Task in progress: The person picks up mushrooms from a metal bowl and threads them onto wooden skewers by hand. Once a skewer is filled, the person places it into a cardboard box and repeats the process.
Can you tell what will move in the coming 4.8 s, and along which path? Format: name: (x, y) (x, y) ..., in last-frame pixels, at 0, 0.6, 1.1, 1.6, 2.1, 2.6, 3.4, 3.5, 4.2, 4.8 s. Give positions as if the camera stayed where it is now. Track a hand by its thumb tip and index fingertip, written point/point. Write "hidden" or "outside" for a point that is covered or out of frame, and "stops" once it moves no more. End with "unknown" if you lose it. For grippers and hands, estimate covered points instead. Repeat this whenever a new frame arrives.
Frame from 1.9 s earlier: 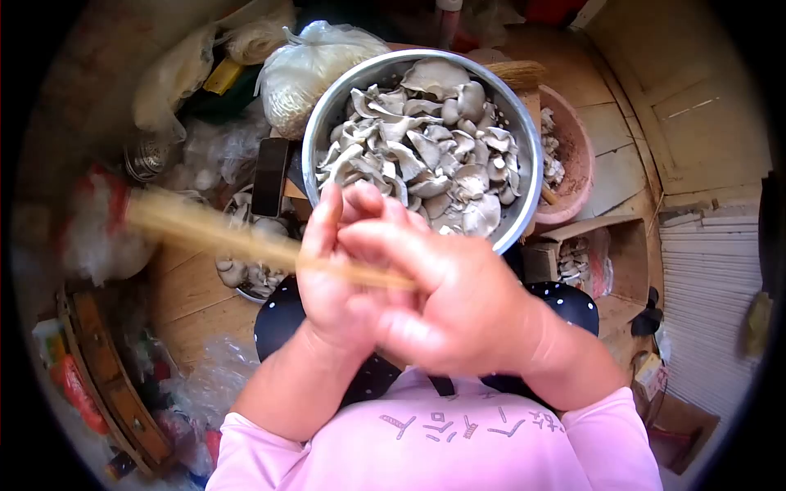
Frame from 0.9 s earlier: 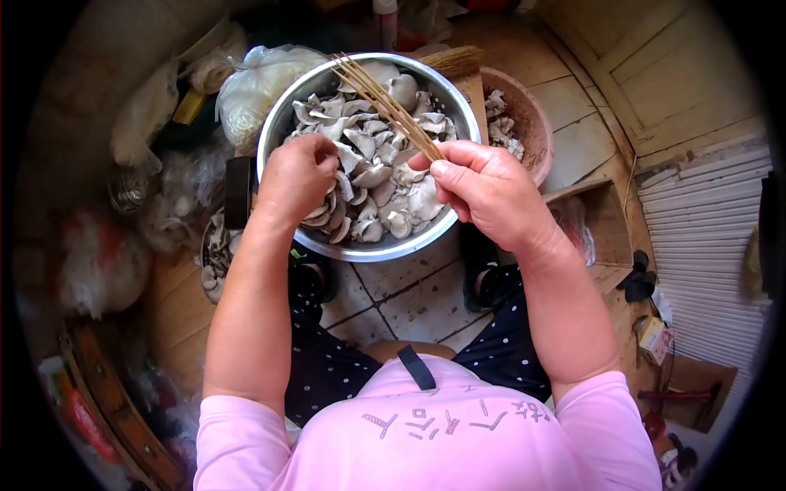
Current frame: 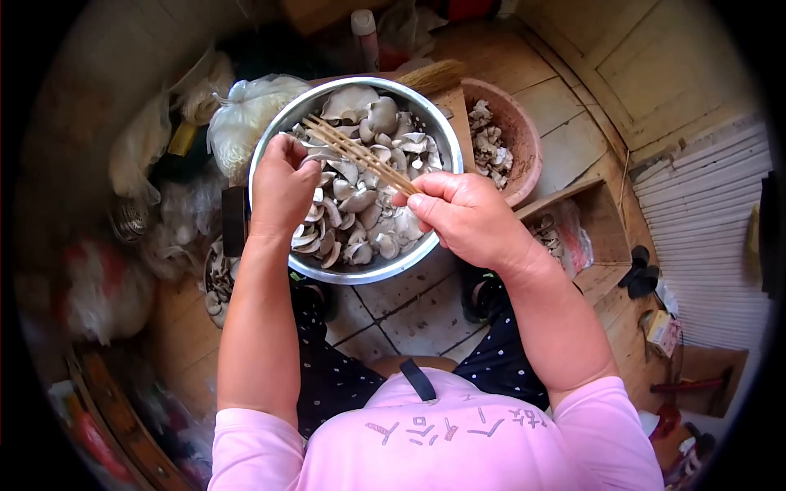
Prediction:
bunch of wooden skewers: (368, 161) (371, 163) (370, 170) (372, 168) (368, 175) (370, 173) (372, 151) (380, 145) (399, 111) (402, 128)
single wooden skewer: hidden hidden hidden hidden hidden hidden (346, 161) (347, 160) (361, 121) (363, 136)
grey oyster mushroom: (319, 153) (309, 137) (306, 130) (318, 134) (307, 128) (319, 133) (346, 143) (348, 140) (396, 147) (401, 159)
left hand: (310, 162)/(303, 155) (296, 139)/(295, 136) (290, 137)/(286, 131) (306, 138)/(298, 135) (290, 137)/(285, 133) (302, 139)/(296, 137) (338, 150)/(324, 139) (333, 147)/(320, 137) (326, 153)/(323, 139) (324, 161)/(318, 152)
right hand: (412, 199)/(398, 203) (414, 204)/(410, 201) (412, 212)/(415, 207) (409, 212)/(408, 206) (408, 213)/(414, 211) (406, 216)/(409, 212) (405, 200)/(404, 200) (403, 197)/(401, 197) (419, 164)/(416, 162) (425, 177)/(422, 175)

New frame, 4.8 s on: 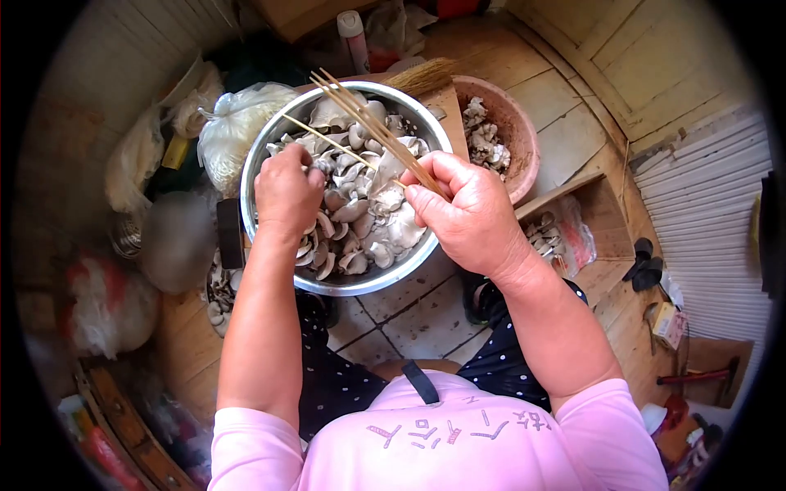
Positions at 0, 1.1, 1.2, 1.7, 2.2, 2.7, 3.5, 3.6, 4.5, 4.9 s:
bunch of wooden skewers: (384, 139) (367, 154) (367, 155) (367, 154) (374, 147) (388, 121) (392, 138) (388, 143) (388, 147) (399, 125)
single wooden skewer: (344, 150) (332, 171) (332, 172) (333, 172) (336, 164) (348, 135) (353, 153) (348, 157) (355, 162) (361, 142)
grey oyster mushroom: (386, 172) (377, 189) (377, 190) (377, 190) (380, 179) (392, 158) (399, 174) (395, 176) (398, 180) (401, 162)
grey oyster mushroom: hidden (275, 128) (274, 127) (288, 132) (358, 166) (367, 145) (375, 161) (373, 164) (375, 171) (381, 149)
pale oyster mushroom: hidden hidden hidden hidden hidden hidden (311, 121) (296, 117) (341, 137) (362, 131)
left hand: (312, 173)/(305, 163) (260, 142)/(252, 136) (259, 140)/(252, 135) (275, 141)/(269, 136) (348, 169)/(345, 160) (335, 167)/(331, 165) (297, 131)/(308, 129) (279, 128)/(293, 124) (326, 142)/(336, 142) (317, 137)/(326, 135)
right hand: (411, 190)/(409, 187) (401, 207)/(399, 203) (401, 207)/(400, 204) (400, 210)/(399, 206) (399, 197)/(400, 195) (408, 180)/(408, 177) (418, 193)/(418, 189) (415, 197)/(415, 193) (418, 197)/(420, 193) (423, 180)/(421, 179)

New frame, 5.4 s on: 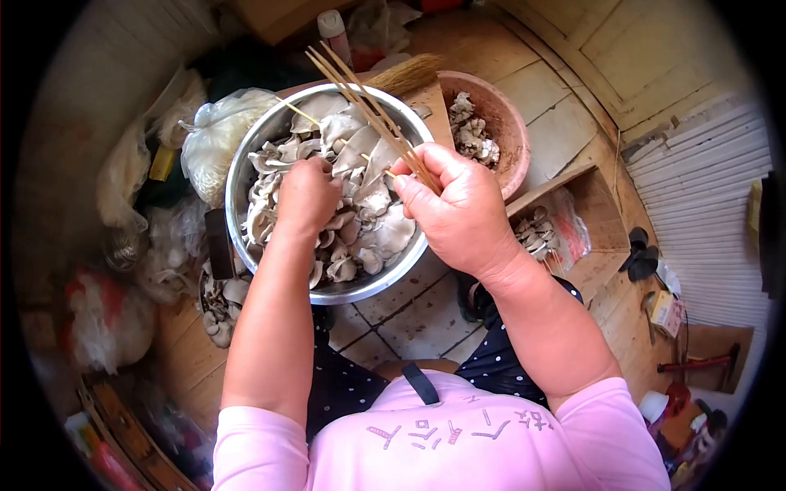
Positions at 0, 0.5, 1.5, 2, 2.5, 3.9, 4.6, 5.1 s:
bunch of wooden skewers: (378, 120) (373, 137) (345, 163) (351, 160) (351, 143) (376, 134) (350, 157) (344, 165)
single wooden skewer: (335, 136) (335, 155) (305, 181) (315, 181) (317, 164) (341, 149) (314, 170) (309, 180)
grey oyster mushroom: (377, 163) (377, 176) (353, 196) (361, 196) (363, 181) (385, 170) (364, 192) (360, 197)
grey oyster mushroom: (355, 149) (353, 163) (329, 186) (338, 186) (340, 171) (364, 157) (342, 181) (337, 186)
pale oyster mushroom: (336, 128) (332, 143) (306, 172) (314, 171) (319, 155) (342, 141) (318, 172) (313, 175)
pale oyster mushroom: hidden hidden (243, 143) (267, 141) (296, 144) (319, 127) (293, 160) (287, 165)
small grey oyster mushroom: hidden hidden hidden hidden hidden (313, 158) (254, 148) (264, 144)
left hand: (335, 177)/(328, 168) (320, 157)/(315, 150) (230, 150)/(230, 148) (250, 148)/(245, 145) (267, 152)/(267, 145) (327, 173)/(321, 174) (240, 147)/(256, 142) (242, 146)/(260, 143)
right hand: (403, 179)/(399, 175) (401, 192)/(400, 189) (376, 216)/(377, 210) (385, 214)/(387, 209) (385, 201)/(386, 196) (408, 189)/(408, 185) (390, 206)/(393, 203) (385, 212)/(387, 207)

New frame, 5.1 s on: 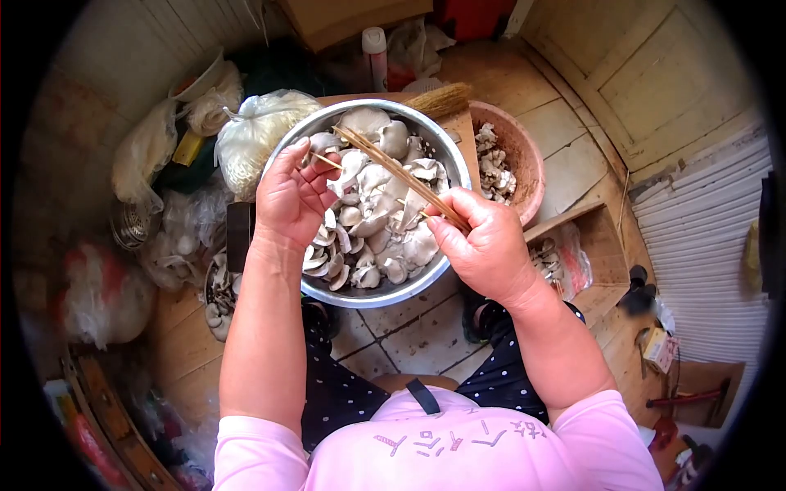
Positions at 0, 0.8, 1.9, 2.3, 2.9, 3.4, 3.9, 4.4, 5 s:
bunch of wooden skewers: (403, 176) (393, 187) (411, 164) (409, 161) (419, 160) (430, 151) (476, 137) (508, 120) (441, 177)
single wooden skewer: (368, 184) (368, 189) (377, 173) (375, 169) (392, 166) (408, 163) (463, 115) (489, 123) (428, 189)
grey oyster mushroom: (414, 206) (406, 212) (416, 195) (415, 192) (424, 189) (438, 186) (483, 165) (498, 160) (450, 201)
grey oyster mushroom: (394, 194) (388, 202) (398, 183) (398, 180) (407, 175) (421, 172) (456, 135) (477, 140) (436, 193)
pale oyster mushroom: (373, 180) (370, 189) (381, 167) (381, 164) (391, 156) (406, 153) (441, 99) (470, 110) (422, 187)
pale oyster mushroom: (350, 167) (349, 174) (363, 152) (365, 147) (374, 142) (391, 139) (422, 65) (455, 85) (408, 183)
small grey oyster mushroom: (319, 145) (331, 151) (345, 144) (345, 139) (359, 132) (377, 130) (389, 44) (434, 68) (395, 183)
left hand: (299, 142)/(315, 143) (322, 155)/(330, 151) (325, 160)/(323, 154) (340, 165)/(347, 169) (350, 188)/(350, 200) (339, 167)/(344, 173) (400, 143)/(396, 129) (359, 162)/(371, 169) (305, 160)/(315, 173)
right hand: (436, 223)/(436, 218) (427, 226)/(429, 221) (431, 215)/(433, 209) (432, 212)/(434, 209) (443, 206)/(445, 201) (456, 200)/(457, 196) (507, 196)/(510, 192) (518, 185)/(518, 177) (468, 200)/(465, 197)

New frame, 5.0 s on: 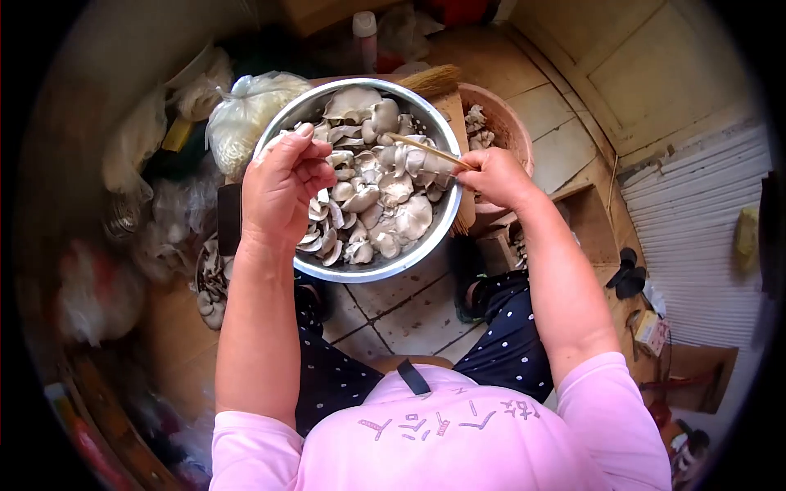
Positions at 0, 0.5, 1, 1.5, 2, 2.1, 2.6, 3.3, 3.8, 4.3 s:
bunch of wooden skewers: (432, 151) (454, 142) (390, 155) (390, 153) (397, 148) (398, 148) (398, 151) (388, 153) (402, 134) (423, 114)
single wooden skewer: hidden hidden hidden (376, 154) (372, 156) (372, 156) (373, 161) (365, 166) (352, 155) (383, 131)
pale fan-shaped oyster mushroom: hidden hidden hidden (339, 140) (315, 121) (315, 121) (314, 120) (376, 159) (362, 146) (407, 141)
left hand: (301, 129)/(311, 142) (316, 155)/(309, 156) (322, 156)/(315, 151) (317, 136)/(335, 113) (304, 125)/(295, 117) (303, 125)/(295, 117) (305, 123)/(293, 116) (362, 159)/(356, 148) (349, 150)/(343, 142) (362, 157)/(358, 149)
right hand: (460, 173)/(456, 171) (462, 159)/(461, 163) (430, 186)/(433, 188) (429, 185)/(427, 189) (427, 193)/(419, 190) (428, 194)/(419, 190) (428, 194)/(422, 190) (424, 196)/(416, 191) (423, 185)/(416, 181) (440, 169)/(429, 162)

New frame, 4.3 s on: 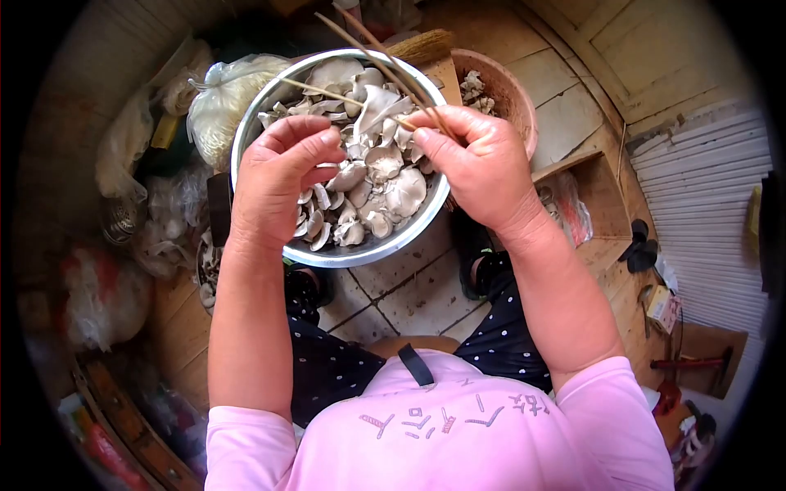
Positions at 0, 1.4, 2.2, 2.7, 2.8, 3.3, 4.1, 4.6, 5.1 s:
bunch of wooden skewers: (395, 76) (370, 120) (374, 120) (362, 129) (368, 120) (377, 104) (372, 120) stops
single wooden skewer: (350, 101) (323, 141) (326, 142) (321, 147) (326, 141) (334, 127) (322, 141) stops
pale fan-shaped oyster mushroom: (379, 109) (361, 145) (368, 144) (361, 150) (366, 141) (372, 131) (364, 144) stops
grey oyster mushroom: hidden hidden (252, 114) (332, 132) (334, 127) (340, 114) (330, 128) stops
small grey oyster mushroom: hidden hidden hidden hidden hidden hidden (259, 120) (235, 119) (253, 116)
left hand: (328, 132)/(327, 124) (287, 145)/(288, 142) (240, 129)/(253, 129) (320, 142)/(328, 148) (313, 135)/(324, 143) (349, 237)/(342, 237) (242, 127)/(259, 124) (220, 129)/(228, 121) (236, 127)/(244, 121)
right hand: (419, 138)/(408, 130) (412, 166)/(402, 159) (410, 168)/(404, 158) (404, 166)/(398, 155) (410, 159)/(403, 149) (416, 153)/(409, 142) (410, 166)/(403, 156) stops

